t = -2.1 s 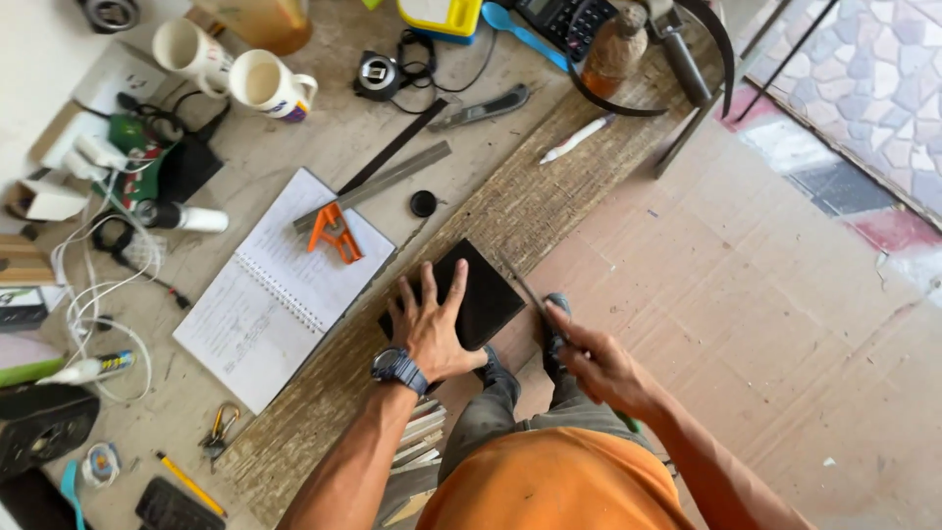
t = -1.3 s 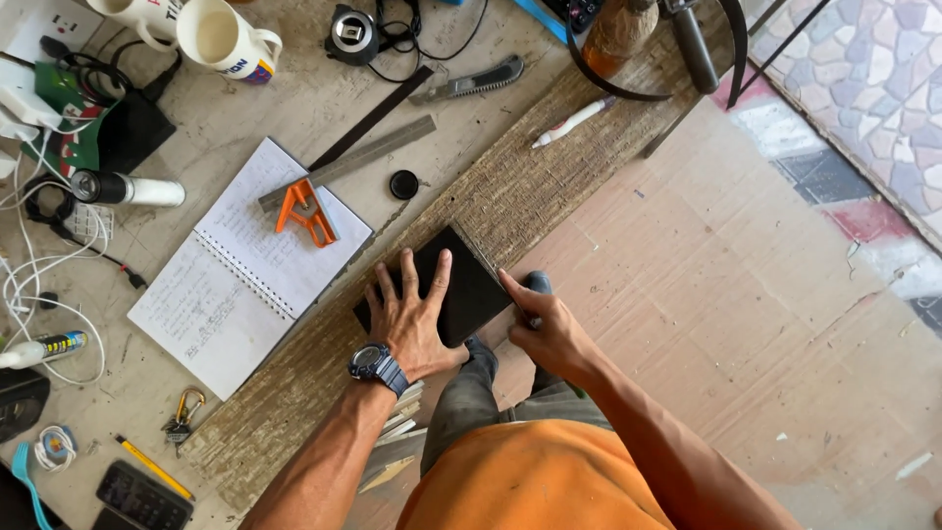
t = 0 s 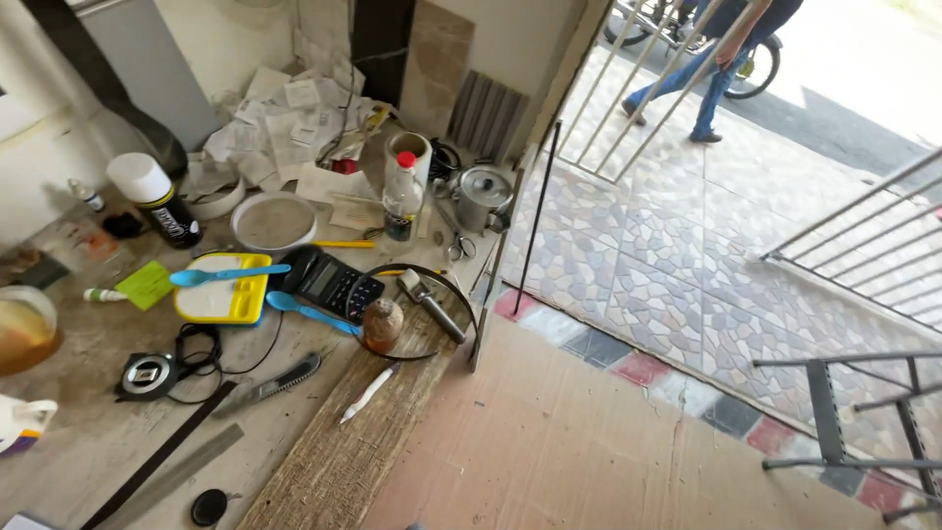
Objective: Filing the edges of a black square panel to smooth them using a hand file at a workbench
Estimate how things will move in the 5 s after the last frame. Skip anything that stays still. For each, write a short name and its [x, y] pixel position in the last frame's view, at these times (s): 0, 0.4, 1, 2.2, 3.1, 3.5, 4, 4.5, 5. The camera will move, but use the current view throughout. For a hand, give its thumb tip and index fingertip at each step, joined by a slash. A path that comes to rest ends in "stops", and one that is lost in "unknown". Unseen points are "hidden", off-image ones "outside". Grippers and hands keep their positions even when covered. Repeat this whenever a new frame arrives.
hand file with green handle: hidden hidden outside outside outside outside outside outside [375, 524]

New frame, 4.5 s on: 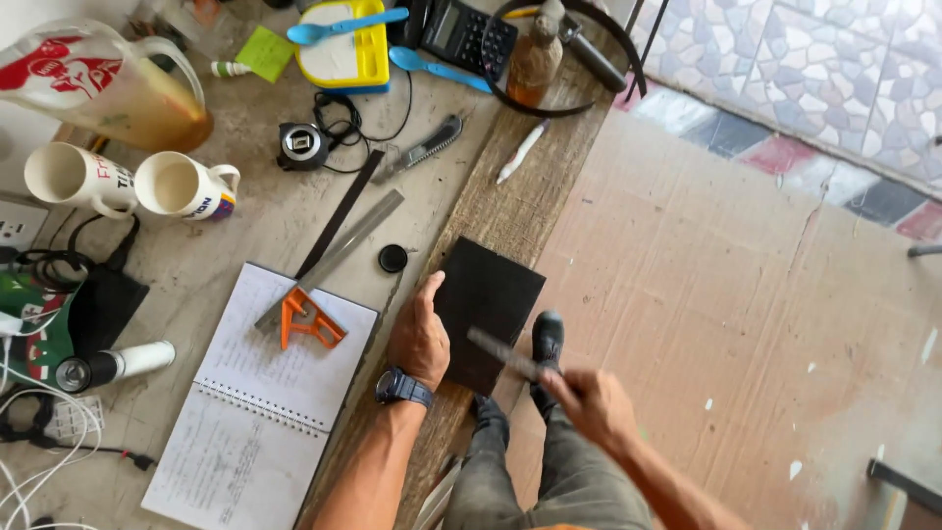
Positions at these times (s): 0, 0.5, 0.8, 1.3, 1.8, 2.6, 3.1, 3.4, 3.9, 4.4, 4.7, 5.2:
hand file with green handle: [542, 375] [544, 272] [541, 275] [575, 288] [554, 306] [538, 325] [509, 334] [502, 392] [485, 362] [503, 408] [507, 339] [517, 379]
left hand: [423, 310]/[439, 277] [428, 304]/[443, 274] [430, 300]/[443, 271] [429, 299]/[442, 271] [431, 298]/[443, 271] [428, 302]/[440, 272] [431, 318]/[431, 282] [424, 318]/[417, 276] [416, 322]/[408, 281] stops
right hand: [542, 365]/[573, 397] [546, 278]/[560, 313] [550, 277]/[565, 310] [587, 292]/[585, 312] [561, 299]/[577, 327] [548, 325]/[565, 353] [520, 348]/[536, 378] [513, 396]/[523, 420] [500, 381]/[514, 412] [515, 408]/[526, 435] [521, 346]/[532, 378] [534, 375]/[550, 403]

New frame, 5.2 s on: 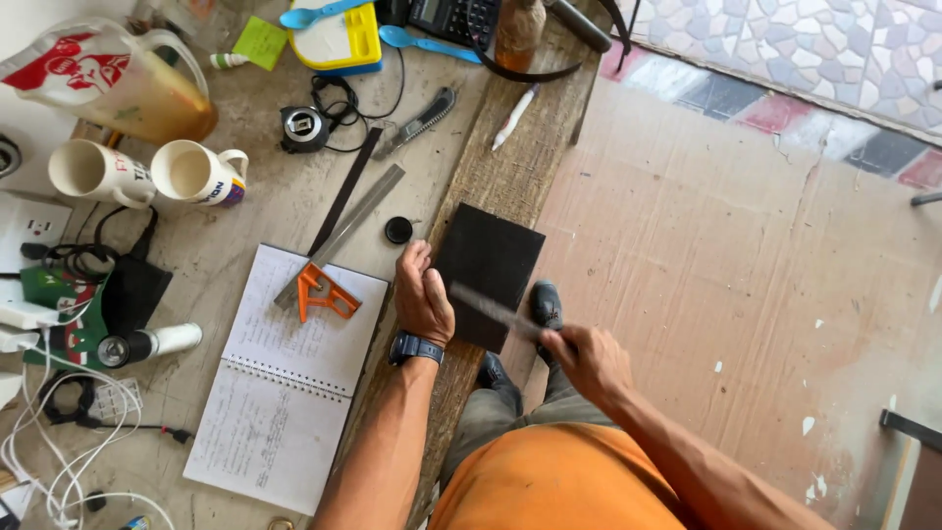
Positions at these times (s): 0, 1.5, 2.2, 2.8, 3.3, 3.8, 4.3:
black square panel: [483, 275] [500, 255] [497, 265] [490, 264] [499, 248] [477, 303] [486, 261]
hand file with green handle: [528, 328] [519, 173] [527, 162] stops
left hand: [427, 273]/[419, 240] [517, 264]/[501, 226] [475, 323]/[461, 302] [478, 282]/[473, 269] [492, 243]/[482, 230] [452, 238]/[451, 248] [546, 241]/[546, 232]
right hand: [544, 321]/[561, 348] [534, 187]/[509, 167] [526, 206]/[504, 200] [521, 195]/[499, 196] [528, 192]/[491, 172] [562, 275]/[561, 285] [553, 290]/[559, 301]

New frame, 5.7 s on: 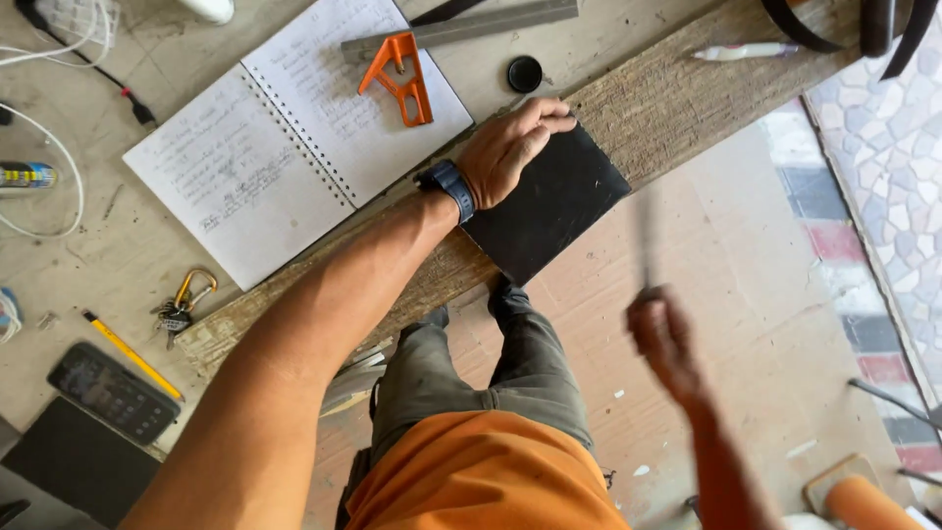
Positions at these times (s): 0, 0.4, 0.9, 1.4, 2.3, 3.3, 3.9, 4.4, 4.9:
black square panel: [539, 196] [531, 183] [534, 187] [534, 192] [532, 191] [551, 198] [555, 193] [561, 192] [574, 194]
hand file with green handle: [648, 280] [535, 286] [538, 262] [533, 299] [547, 267] [556, 243] [537, 305] [594, 223] [618, 175]
left hand: [545, 128]/[568, 107] [521, 121]/[557, 93] [523, 110]/[555, 100] [524, 115]/[553, 105] [530, 113]/[555, 108] [532, 128]/[563, 109] [535, 133]/[565, 105] [559, 130]/[589, 93] [564, 128]/[597, 92]
right hand: [645, 298]/[633, 318] [537, 297]/[536, 331] [538, 273]/[529, 314] [534, 300]/[526, 340] [543, 284]/[529, 325] [560, 264]/[546, 303] [559, 311]/[558, 346] [627, 235]/[611, 273] [652, 181]/[641, 225]

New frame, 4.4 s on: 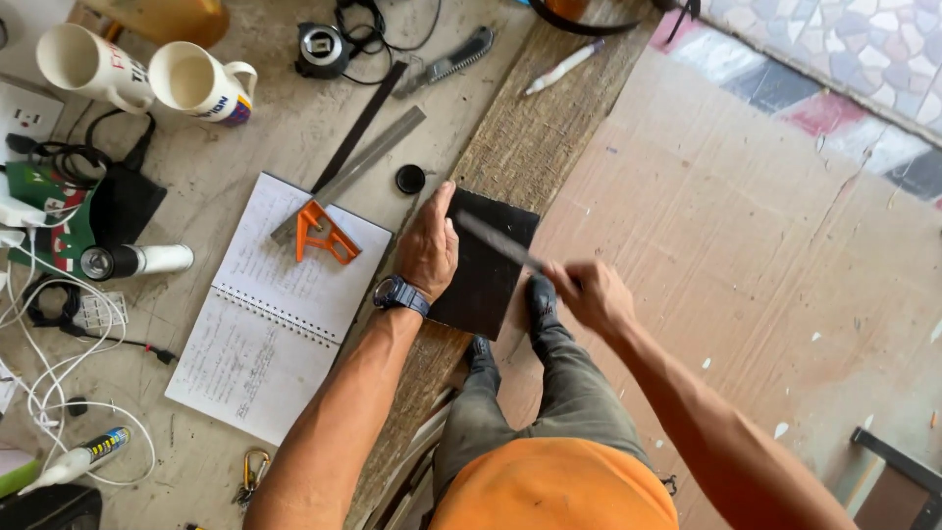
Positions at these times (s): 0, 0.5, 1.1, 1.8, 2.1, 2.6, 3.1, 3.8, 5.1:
black square panel: [474, 264] [483, 261] [479, 262] [480, 262] [481, 254] [465, 282] [455, 289] [489, 291] hidden
hand file with green handle: [531, 262] [542, 204] [548, 189] [549, 142] [584, 124] [582, 164] stops
left hand: [446, 222]/[451, 185] [448, 219]/[454, 184] [448, 219]/[456, 185] [530, 279]/[545, 236] [505, 271]/[499, 227] [441, 330]/[422, 316] [433, 335]/[412, 325] [487, 322]/[475, 331] unknown
right hand: [548, 266]/[559, 299] [544, 214]/[561, 248] [556, 197]/[566, 226] [567, 154]/[556, 132] [550, 196]/[519, 156] [483, 225]/[458, 221] [479, 218]/[457, 215] [526, 256]/[495, 250] unknown

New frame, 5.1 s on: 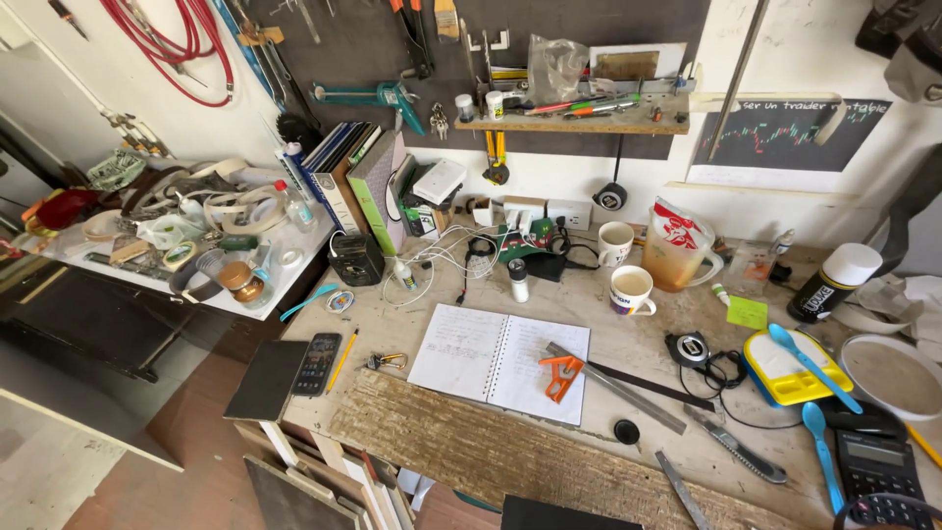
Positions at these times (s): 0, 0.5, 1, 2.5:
black square panel: hidden hidden [468, 456] [427, 453]

